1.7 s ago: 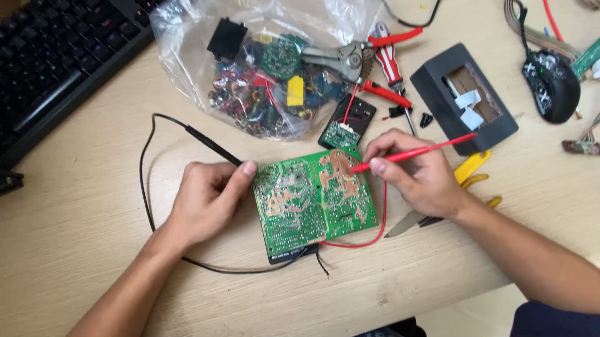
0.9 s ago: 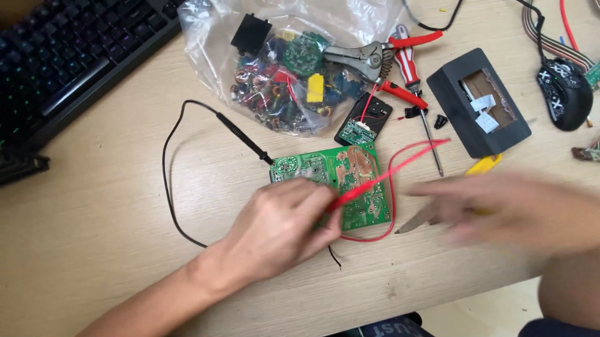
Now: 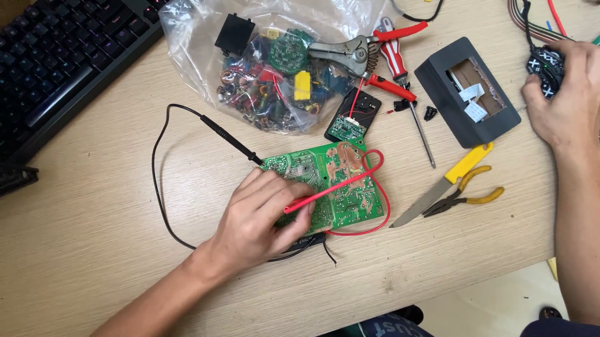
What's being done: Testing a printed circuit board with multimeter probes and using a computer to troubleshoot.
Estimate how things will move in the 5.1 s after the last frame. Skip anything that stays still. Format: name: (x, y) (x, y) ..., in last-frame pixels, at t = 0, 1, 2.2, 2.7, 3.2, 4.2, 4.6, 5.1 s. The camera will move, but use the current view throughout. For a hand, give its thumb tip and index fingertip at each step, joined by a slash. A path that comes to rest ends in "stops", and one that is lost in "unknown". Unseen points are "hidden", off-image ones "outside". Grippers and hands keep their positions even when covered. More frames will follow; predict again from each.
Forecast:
red multimeter probe: (299, 203) (298, 195) (301, 183) hidden hidden (292, 184) (294, 174) (293, 180)
black patterned computer mouse: (550, 71) (556, 54) (548, 52) hidden hidden (501, 138) hidden hidden
white earphone cable: hidden hidden hidden (377, 330) outside (375, 314) (352, 284) (320, 317)
right hand: (536, 76)/(554, 43) (548, 54)/(557, 32) (533, 61)/(555, 29) unknown

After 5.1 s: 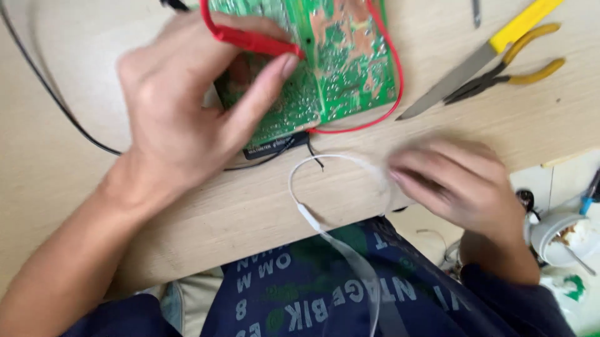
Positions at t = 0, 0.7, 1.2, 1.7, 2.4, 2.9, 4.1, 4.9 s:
red multimeter probe: (259, 43) (239, 35) (228, 30) (270, 43) (286, 44) (287, 78) (316, 43) (315, 36)
white earphone cable: (308, 217) (277, 217) (298, 204) (334, 213) (320, 220) stops
left hand: (292, 49)/(282, 48) (314, 79)/(305, 74) (267, 42)/(257, 49) (300, 54)/(285, 49) (307, 48)/(297, 37) (311, 70)/(302, 50) (328, 47)/(320, 25) (325, 43)/(317, 22)
right hand: (390, 182)/(394, 167) (375, 209)/(377, 206) (581, 272)/(538, 270) (565, 16)/outside (482, 40)/outside outside outside outside

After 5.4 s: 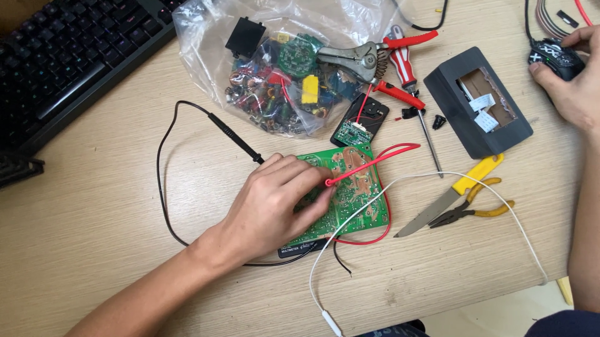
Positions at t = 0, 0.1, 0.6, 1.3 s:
red multimeter probe: (330, 183) (330, 182) (348, 185) (365, 176)
black patterned computer mouse: (559, 61) (558, 61) (555, 66) (518, 83)
left hand: (334, 189)/(330, 179) (334, 188)/(330, 178) (340, 192)/(338, 176) (348, 190)/(346, 175)
right hand: (535, 64)/(566, 42) (535, 64)/(566, 42) (541, 49)/(560, 32) (416, 209)/(387, 156)

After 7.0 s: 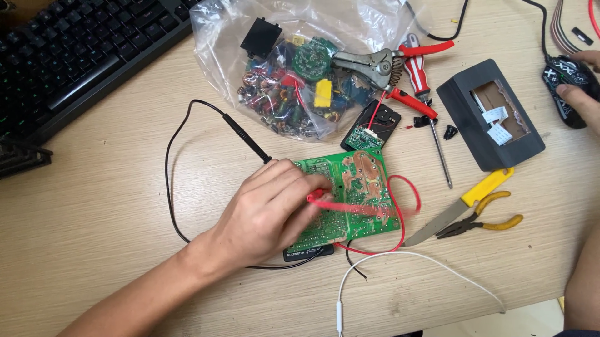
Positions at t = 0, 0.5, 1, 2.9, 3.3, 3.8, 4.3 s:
red multimeter probe: (316, 196) (310, 199) (305, 210) (294, 204) (296, 207) stops
left hand: (329, 199)/(327, 185) (323, 205)/(326, 189) (315, 214)/(319, 198) (302, 210)/(309, 194) (304, 214)/(309, 197) stops

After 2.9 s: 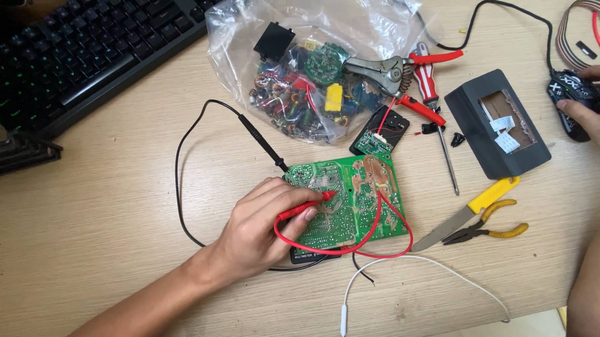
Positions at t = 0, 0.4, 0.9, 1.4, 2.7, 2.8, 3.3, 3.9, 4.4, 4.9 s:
red multimeter probe: (306, 206) (307, 209) (306, 209) (308, 213) (367, 249) (378, 250) (418, 169) (417, 174) (422, 168) (426, 166)
black patterned computer mouse: hidden hidden hidden (577, 101) (593, 111) (593, 111) (593, 111) hidden hidden hidden
left hand: (313, 212)/(320, 197) (315, 216)/(321, 200) (315, 215)/(320, 202) (315, 218)/(321, 202) (365, 262)/(365, 237) (366, 259)/(370, 237) (305, 201)/(295, 211) (287, 167)/(268, 195) (287, 168)/(265, 193) (288, 170)/(270, 191)

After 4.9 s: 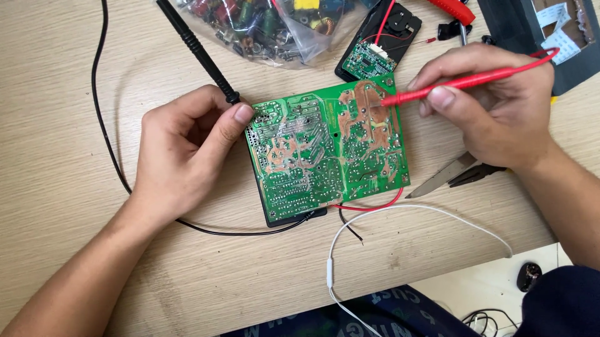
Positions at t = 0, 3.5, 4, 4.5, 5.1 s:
red multimeter probe: (442, 87) (257, 178) (242, 181) (239, 147) (237, 160)
left hand: (248, 109)/(226, 142) (288, 173)/(292, 152) (280, 179)/(283, 156) (273, 160)/(273, 144) (265, 169)/(270, 151)

